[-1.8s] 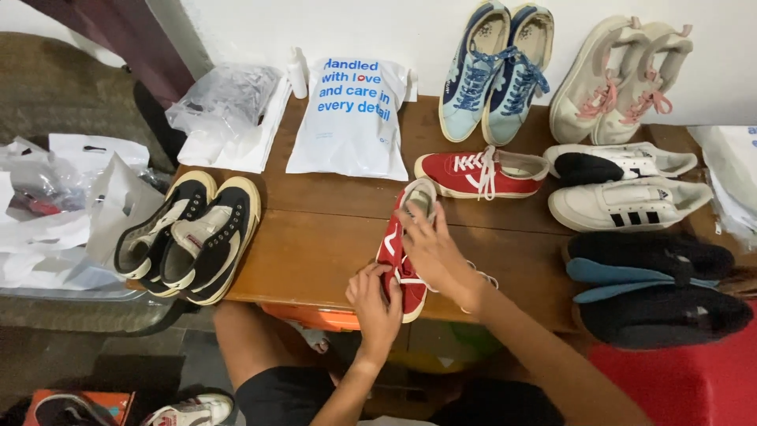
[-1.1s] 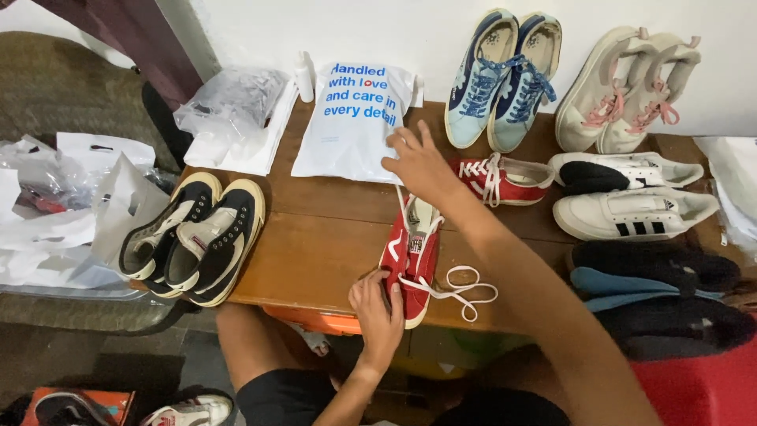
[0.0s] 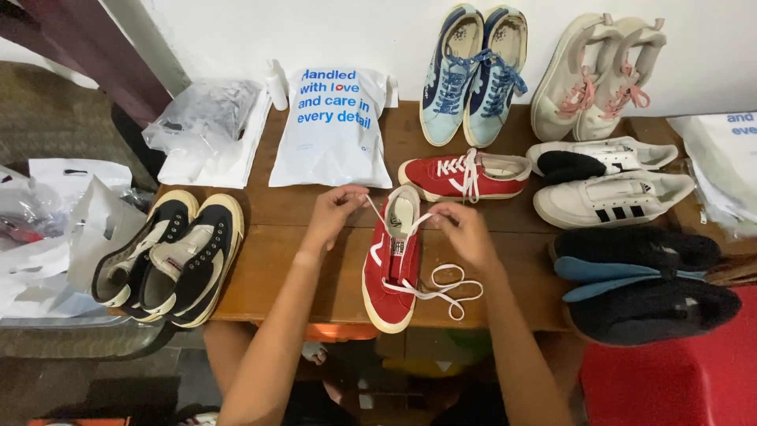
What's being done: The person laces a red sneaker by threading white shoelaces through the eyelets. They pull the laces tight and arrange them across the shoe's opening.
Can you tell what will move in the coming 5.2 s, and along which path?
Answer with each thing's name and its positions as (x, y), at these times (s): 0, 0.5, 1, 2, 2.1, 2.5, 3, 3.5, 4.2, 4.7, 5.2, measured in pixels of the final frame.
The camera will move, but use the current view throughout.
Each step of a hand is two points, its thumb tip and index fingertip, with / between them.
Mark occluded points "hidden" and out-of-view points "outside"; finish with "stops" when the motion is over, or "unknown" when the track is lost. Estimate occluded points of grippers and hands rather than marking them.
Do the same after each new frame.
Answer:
white shoelace: (414, 284) (410, 284) (399, 264) (399, 262) (399, 262) (399, 263) (400, 263) (402, 264) (404, 255) (469, 199) (509, 190)
left hand: (367, 196)/(370, 190) (384, 197)/(384, 175) (402, 193)/(398, 172) (399, 214)/(397, 196) (399, 213)/(396, 197) (398, 202)/(394, 190) (402, 208)/(398, 192) (414, 302)/(368, 258) (381, 328)/(361, 261) (387, 324)/(359, 261) (385, 320)/(357, 262)
right hand: (436, 219)/(428, 213) (410, 210)/(403, 203) (404, 213)/(404, 199) (398, 212)/(401, 194) (399, 208)/(402, 194) (402, 207)/(405, 185) (403, 205)/(404, 195) (411, 197)/(409, 194) (456, 173)/(456, 174) (595, 85)/(592, 80) (692, 48)/(679, 66)

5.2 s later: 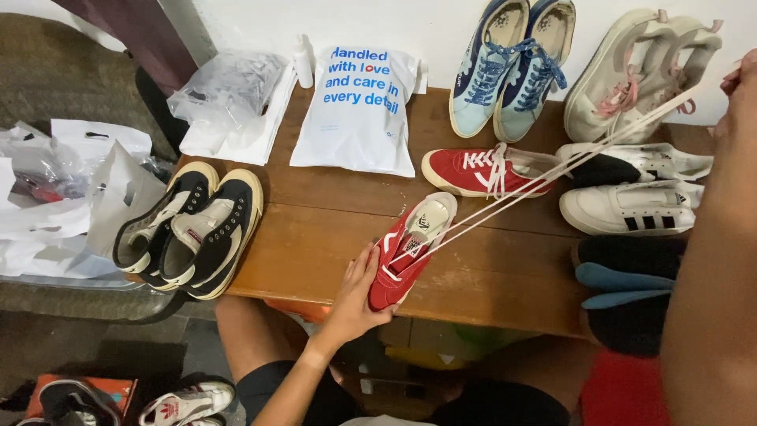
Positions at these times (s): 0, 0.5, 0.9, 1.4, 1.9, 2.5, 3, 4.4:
white shoelace: (532, 187) (460, 224) (427, 253) (425, 256) (421, 258) (429, 251) (431, 249) (420, 268)
left hand: (401, 307)/(378, 247) (398, 295)/(390, 257) (393, 284)/(406, 277) (391, 281)/(393, 272) (390, 281)/(392, 278) (413, 301)/(394, 246) (416, 312)/(382, 257) (410, 295)/(404, 287)
right hand: (752, 51)/(735, 69) (561, 152)/(562, 146) (418, 282)/(405, 266) (420, 284)/(403, 277) (413, 290)/(405, 287) (456, 244)/(444, 225) (452, 232)/(447, 235) (418, 280)/(411, 275)

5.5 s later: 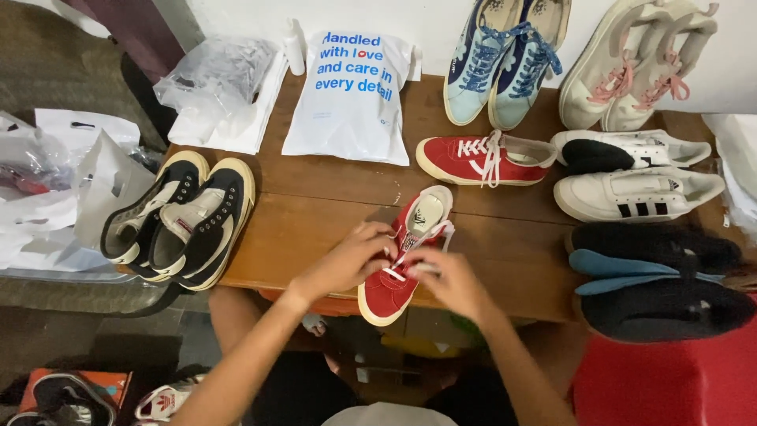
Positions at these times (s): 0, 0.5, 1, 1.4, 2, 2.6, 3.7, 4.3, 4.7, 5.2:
red sneaker: (403, 254) (407, 245) (409, 244) (408, 244) (412, 244) (407, 232) (403, 239) stops
white shoelace: (414, 251) (418, 243) (425, 235) (425, 231) (420, 231) (416, 223) (379, 240) (351, 267) (354, 268) (378, 263)
left hand: (390, 266)/(394, 257) (418, 292)/(371, 244) (413, 293)/(370, 245) (410, 286)/(387, 244) (425, 273)/(391, 225) (419, 252)/(385, 225) (415, 319)/(418, 310) (387, 279)/(392, 266) (347, 266)/(348, 259) (376, 242)/(391, 231)
right hand: (409, 275)/(401, 264) (429, 232)/(424, 233) (431, 211)/(429, 209) (435, 205)/(432, 208) (427, 204)/(425, 207) (440, 195)/(431, 198) (296, 122)/(270, 85) (403, 280)/(395, 271) (410, 266)/(405, 261) (398, 248)/(393, 243)

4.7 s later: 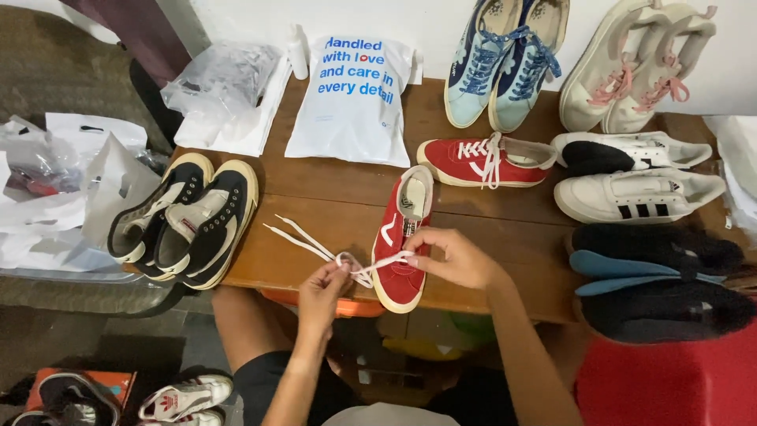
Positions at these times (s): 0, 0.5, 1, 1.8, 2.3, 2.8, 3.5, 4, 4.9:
white shoelace: (355, 267) (378, 262) (383, 257) (397, 257) stops
left hand: (348, 266)/(349, 259) (376, 242)/(391, 231) (337, 220)/(356, 210) (349, 238)/(357, 233) (330, 243)/(346, 229) (321, 237)/(334, 222) (379, 253)/(383, 244) (390, 251)/(388, 246) (399, 246)/(410, 234)
right hand: (409, 265)/(405, 260) (397, 247)/(392, 242) (422, 268)/(414, 252) (460, 279)/(451, 278) (473, 308)/(463, 292) (481, 311)/(478, 320) (468, 272)/(463, 260) (407, 251)/(402, 246) (403, 255)/(403, 252)

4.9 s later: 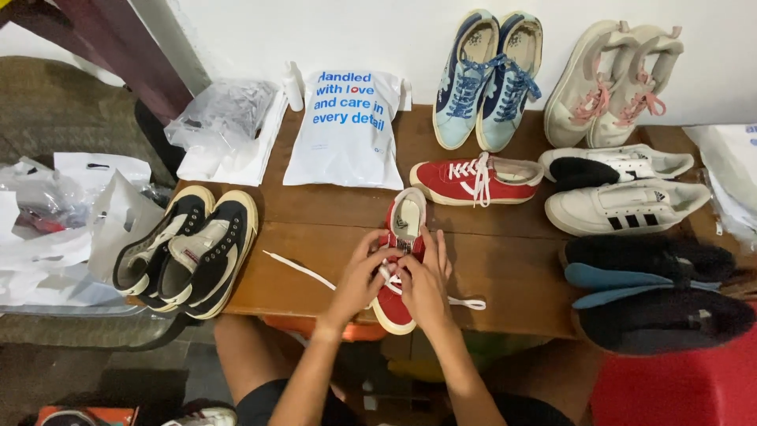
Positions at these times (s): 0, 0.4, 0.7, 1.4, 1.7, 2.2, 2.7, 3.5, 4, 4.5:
white shoelace: (392, 279) (389, 274) (395, 272) (388, 268) (389, 271) (387, 271) (382, 275) (390, 278) (402, 271) (423, 269)
left hand: (394, 265)/(404, 252) (387, 266)/(392, 256) (380, 261)/(393, 255) (314, 230)/(324, 238) (309, 236)/(318, 235) (309, 244)/(317, 236) (336, 251)/(353, 242) (398, 263)/(396, 267) (393, 270)/(393, 270) (381, 259)/(385, 270)
right hand: (399, 273)/(399, 271) (412, 268)/(409, 273) (448, 266)/(446, 268) (472, 272)/(472, 276) (473, 269)/(471, 275) (467, 273)/(463, 273) (452, 269)/(445, 258) (419, 275)/(417, 273) (519, 263)/(519, 259) (646, 267)/(644, 262)

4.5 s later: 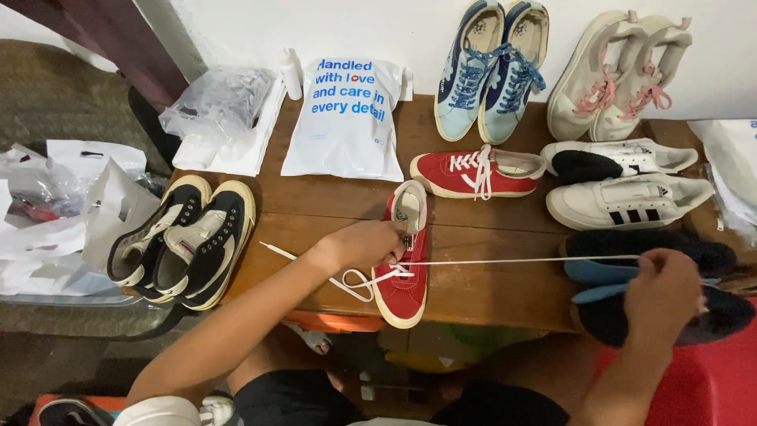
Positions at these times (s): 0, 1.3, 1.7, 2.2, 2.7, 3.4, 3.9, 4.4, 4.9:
white shoelace: (423, 264) (403, 272) stops
left hand: (381, 254)/(385, 265) (385, 267)/(397, 254) (388, 264)/(394, 260) (379, 264)/(394, 261) (393, 267)/(393, 263) (417, 233)/(406, 233) (423, 238)/(411, 242) (423, 238)/(412, 242) (424, 240)/(420, 232)
right hand: (649, 266)/(646, 260) (418, 276)/(418, 267) (417, 275)/(420, 267) (434, 264)/(434, 263) (430, 271)/(432, 271) (436, 274)/(431, 263) (419, 268)/(415, 265) stops

